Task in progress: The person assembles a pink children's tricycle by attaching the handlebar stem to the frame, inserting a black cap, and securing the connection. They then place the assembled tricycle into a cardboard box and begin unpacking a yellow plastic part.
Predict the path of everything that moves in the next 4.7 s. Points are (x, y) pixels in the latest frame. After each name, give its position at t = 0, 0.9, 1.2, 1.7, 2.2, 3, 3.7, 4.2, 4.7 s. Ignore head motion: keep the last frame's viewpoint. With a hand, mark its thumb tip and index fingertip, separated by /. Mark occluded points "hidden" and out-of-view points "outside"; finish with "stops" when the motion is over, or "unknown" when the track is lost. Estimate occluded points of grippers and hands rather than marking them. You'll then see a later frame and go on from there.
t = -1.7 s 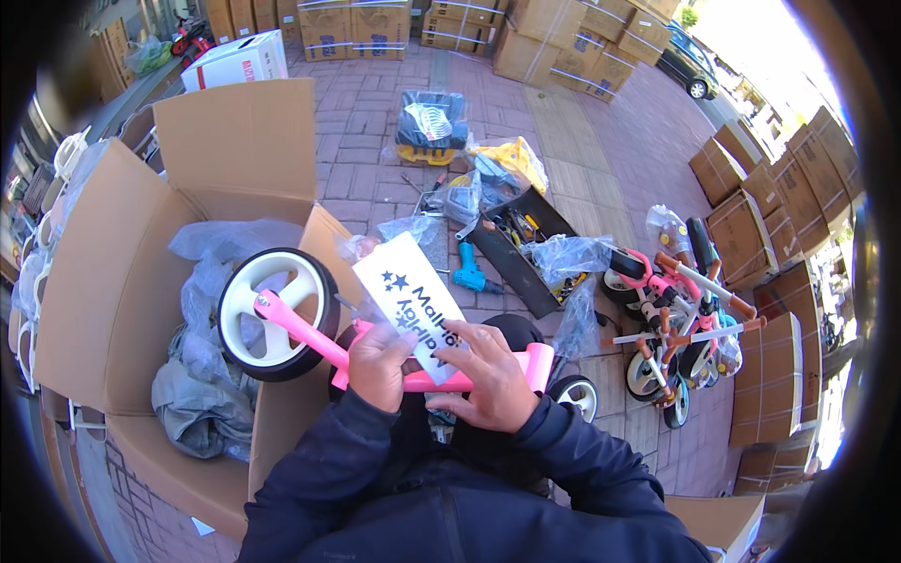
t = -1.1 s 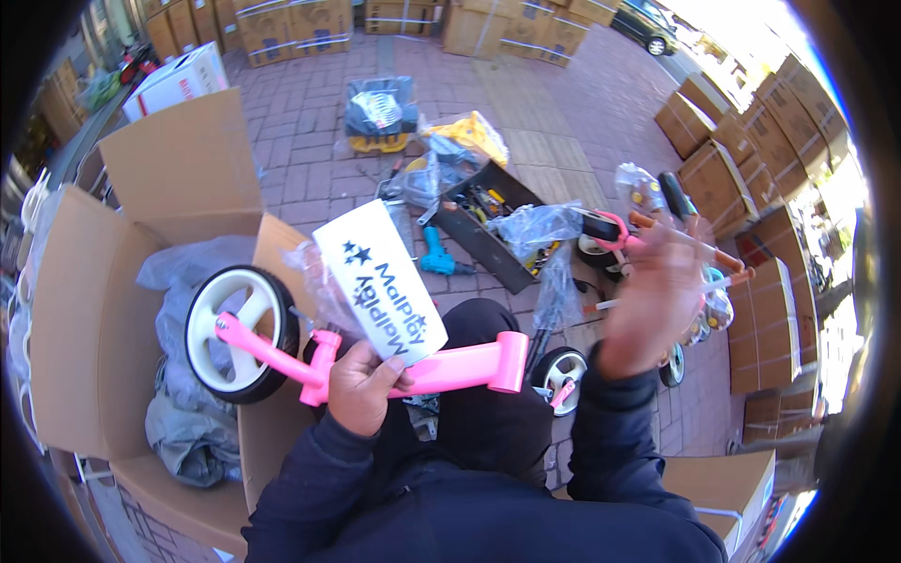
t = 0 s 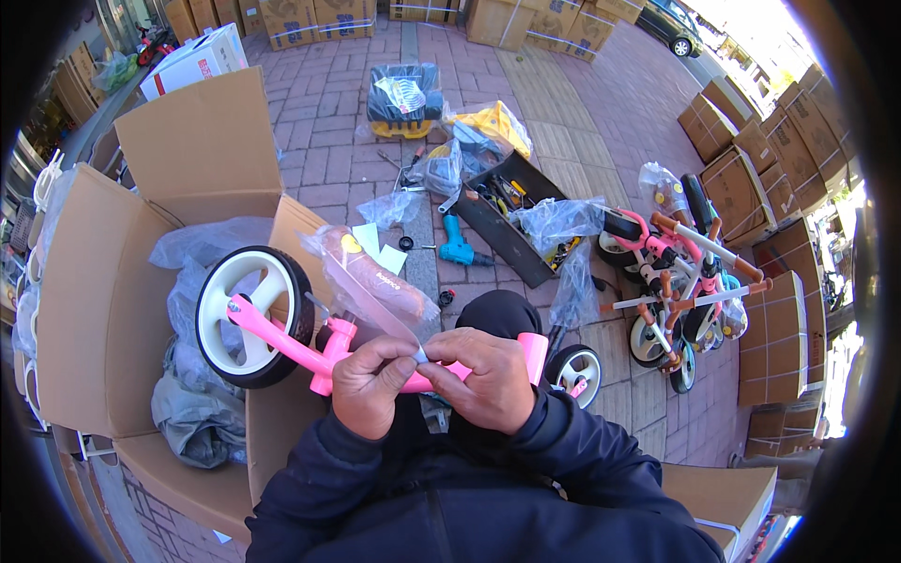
white sticker backing sheet: (387, 318) (392, 311) (406, 306) (431, 385) (425, 358) (410, 363) (426, 377) (444, 388) (430, 361)
MalPlay logo decal: hidden hidden hidden (422, 374) (434, 347) hidden hidden hidden (459, 344)
MalPlay logo decal: hidden hidden hidden (437, 395) hidden hidden hidden (451, 392) (424, 368)
left hand: (412, 361)/(413, 352) (410, 358)/(415, 352) (409, 356)/(418, 351) (382, 358)/(400, 350) (419, 368)/(425, 355) (416, 383)/(421, 370) (421, 386)/(425, 367) (421, 383)/(427, 365) (394, 364)/(394, 339)
right hand: (424, 369)/(427, 352) (434, 362)/(434, 351) (438, 354)/(440, 350) (448, 368)/(437, 339) (430, 361)/(430, 334) (429, 372)/(429, 365) (434, 368)/(436, 364) (449, 350)/(448, 348) (478, 328)/(472, 330)

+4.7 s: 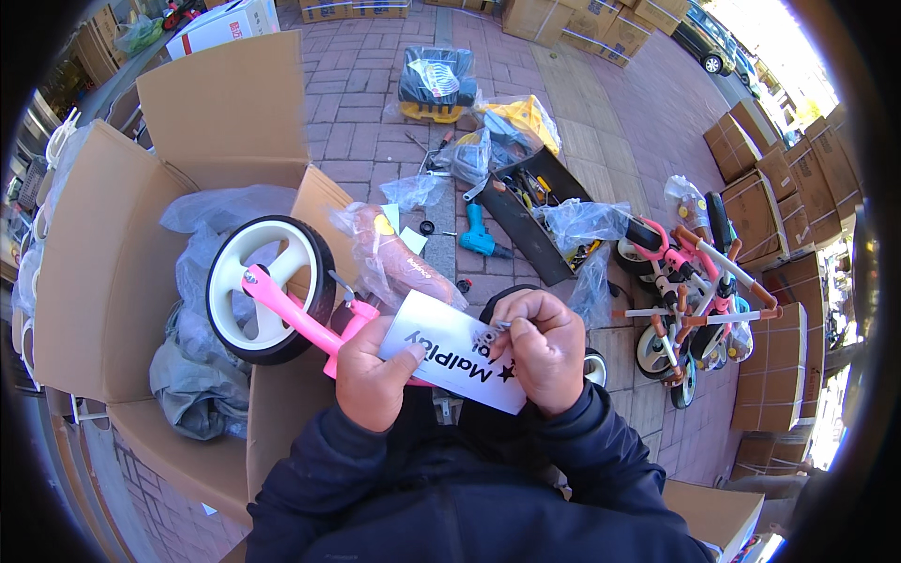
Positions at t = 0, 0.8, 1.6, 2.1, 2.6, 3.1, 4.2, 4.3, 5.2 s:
pink tricycle frame with wheel and seat: (335, 352) (335, 352) (411, 365) (427, 367) (437, 371) (391, 367) (413, 345) (407, 352) (416, 356)
white sticker backing sheet: (453, 352) (286, 302) (287, 304) (287, 304) (287, 304) (286, 305) (167, 254) (248, 261) (364, 268)
MalPlay logo decal: (489, 338) (500, 322) (433, 369) (443, 367) (452, 370) (444, 372) hidden hidden hidden
MalPlay logo decal: (448, 359) (266, 312) (268, 312) (268, 312) (268, 312) (257, 319) hidden hidden (397, 278)
black stars decal: (507, 373) (312, 284) (311, 286) (311, 286) (311, 286) (311, 289) hidden hidden (327, 271)
left hand: (418, 352)/(420, 326) (282, 352)/(273, 335) (401, 367)/(402, 365) (421, 364)/(410, 370) (435, 375)/(430, 342) (337, 327)/(298, 283) (143, 291)/(151, 257) (212, 281)/(224, 247) (381, 294)/(381, 259)
right hand: (510, 323)/(503, 324) (536, 301)/(529, 307) (461, 375)/(460, 368) (470, 363)/(473, 363) (518, 335)/(532, 330) (505, 336)/(524, 326) (496, 361)/(488, 330) (486, 378)/(483, 343) (439, 325)/(448, 278)

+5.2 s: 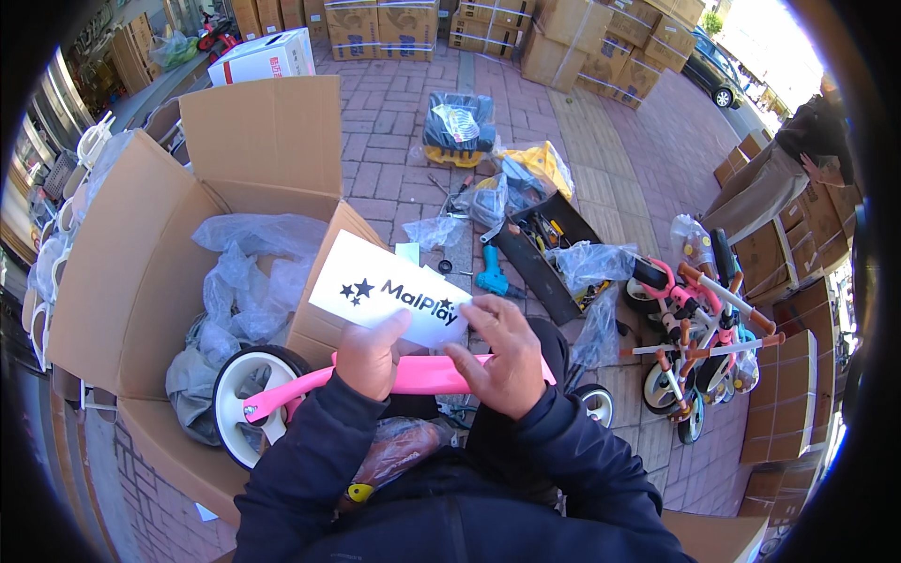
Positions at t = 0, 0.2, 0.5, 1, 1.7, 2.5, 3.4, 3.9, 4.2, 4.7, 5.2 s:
white sticker backing sheet: (390, 291) (417, 306) (411, 301) (410, 281) (420, 286) (454, 287) (437, 308) (420, 309) (433, 314) (431, 322) (440, 318)
MalPlay logo decal: (418, 301) (444, 324) (429, 315) (432, 296) (447, 299) (465, 303) (452, 307) hidden hidden hidden hidden
black stars decal: (358, 291) (384, 292) (373, 286) (382, 253) (418, 248) (460, 242) hidden hidden hidden hidden hidden
left hand: (403, 316)/(404, 287) (418, 329)/(421, 301) (408, 318)/(410, 295) (439, 344)/(438, 319) (436, 353)/(439, 333) (434, 345)/(440, 321) (425, 334)/(435, 328) (438, 341)/(436, 341) (444, 340)/(439, 346) (444, 349)/(434, 356) (442, 342)/(438, 350)
right hand: (452, 346)/(462, 304) (470, 338)/(477, 305) (577, 304)/(599, 286) (464, 322)/(469, 295) (456, 352)/(458, 339) (468, 335)/(479, 301) (454, 338)/(463, 313) (457, 343)/(458, 340) (466, 341)/(460, 336) (464, 346)/(462, 345) (470, 335)/(467, 334)

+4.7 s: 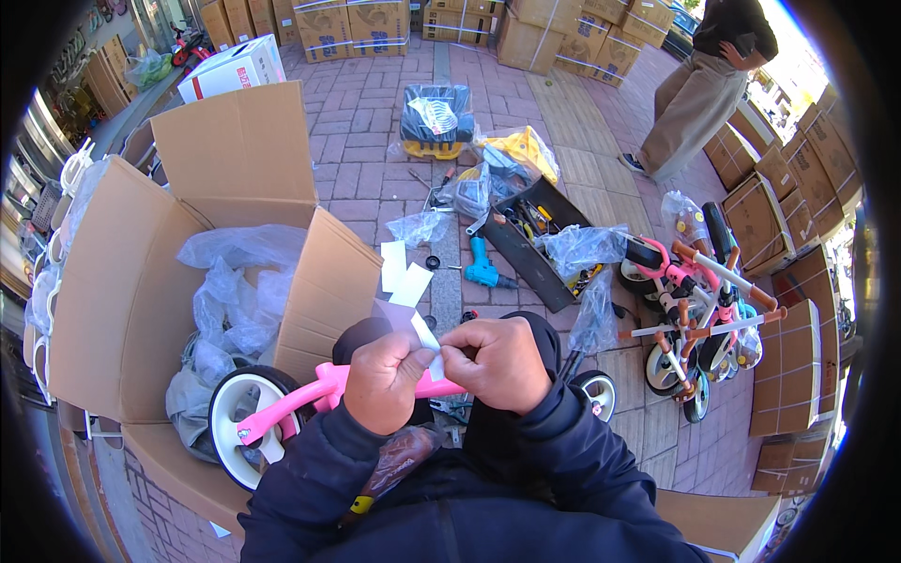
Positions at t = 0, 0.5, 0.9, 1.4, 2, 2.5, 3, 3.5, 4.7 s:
pink tricycle frame with wheel and seat: (424, 383) (424, 383) (424, 383) (424, 383) (424, 383) (424, 383) (424, 383) (424, 383) (385, 382)
white sticker backing sheet: (411, 328) (421, 322) (443, 301) (386, 318) (434, 345) stops
MalPlay logo decal: hidden hidden (469, 306) (554, 281) (486, 322) (428, 354) (429, 349) (410, 371) (420, 374)
left hand: (427, 354)/(418, 362) (424, 347)/(422, 356) (377, 325)/(390, 326) (338, 315)/(343, 302) (433, 345)/(441, 347) (424, 353)/(432, 359) (427, 349)/(424, 347) (377, 316)/(360, 293) (413, 369)/(394, 330)
right hand: (448, 350)/(446, 348) (453, 337)/(451, 336) (501, 310)/(490, 310) (582, 282)/(572, 282) (454, 303)/(458, 292) (432, 311)/(436, 305) (435, 326)/(433, 327) (441, 375)/(446, 381) (432, 373)/(438, 367)

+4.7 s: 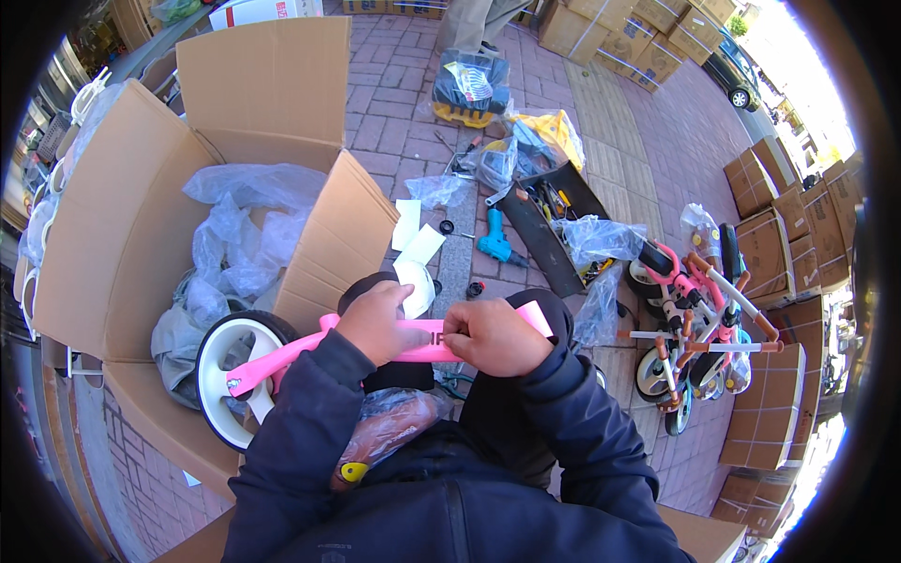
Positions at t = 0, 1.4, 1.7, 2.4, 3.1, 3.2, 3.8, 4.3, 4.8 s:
white sticker backing sheet: (414, 287) (444, 311) (444, 256) (424, 244) (426, 272) (424, 264) (422, 229) (418, 258) (414, 283)
black stars decal: hidden (491, 326) (468, 296) (455, 287) (493, 287) (500, 287) (530, 287) (497, 310) (462, 333)
left hand: (423, 332)/(408, 288) (372, 286)/(383, 270) (430, 310)/(442, 267) (438, 304)/(447, 296) (441, 321)/(445, 319) (444, 323)/(445, 320) (418, 293)/(420, 278) (460, 308)/(467, 303) (454, 327)/(467, 316)
right hand: (445, 339)/(450, 334) (490, 309)/(495, 272) (481, 282)/(478, 276) (457, 317)/(468, 296) (464, 323)/(461, 317) (468, 325)/(465, 318) (543, 284)/(533, 291) (491, 318)/(495, 312) (488, 316)/(465, 314)

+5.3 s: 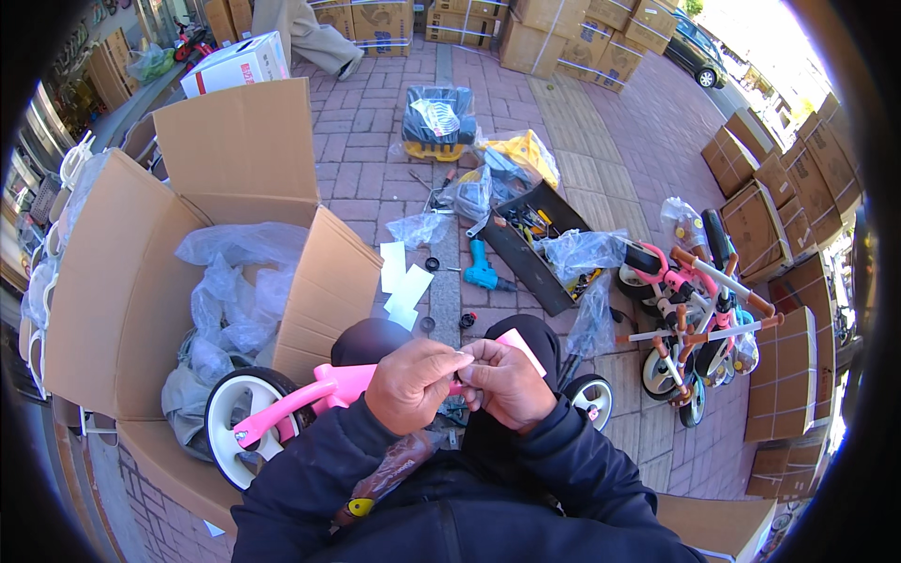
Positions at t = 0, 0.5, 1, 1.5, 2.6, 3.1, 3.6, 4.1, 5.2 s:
pink tricycle frame with wheel and seat: (355, 383) (401, 376) (416, 389) (416, 385) (409, 392) (408, 390) (422, 336) (406, 343) (344, 367)
black stars decal: (491, 348) (531, 329) (536, 357) (531, 357) (524, 370) (520, 380) (477, 299) hidden (451, 329)
left hand: (447, 369)/(468, 353) (452, 396)/(462, 342) (432, 393)/(436, 371) (428, 393)/(434, 367) (456, 402)/(515, 359) (472, 400)/(516, 372) (436, 337)/(472, 288) (444, 326)/(460, 313) (427, 365)/(435, 300)
right hand: (464, 367)/(459, 362) (545, 329)/(541, 333) (550, 347)/(547, 355) (544, 355)/(543, 359) (532, 368)/(530, 376) (536, 374)/(538, 375) (569, 337)/(567, 336) (529, 331)/(530, 332) (419, 260)/(421, 266)

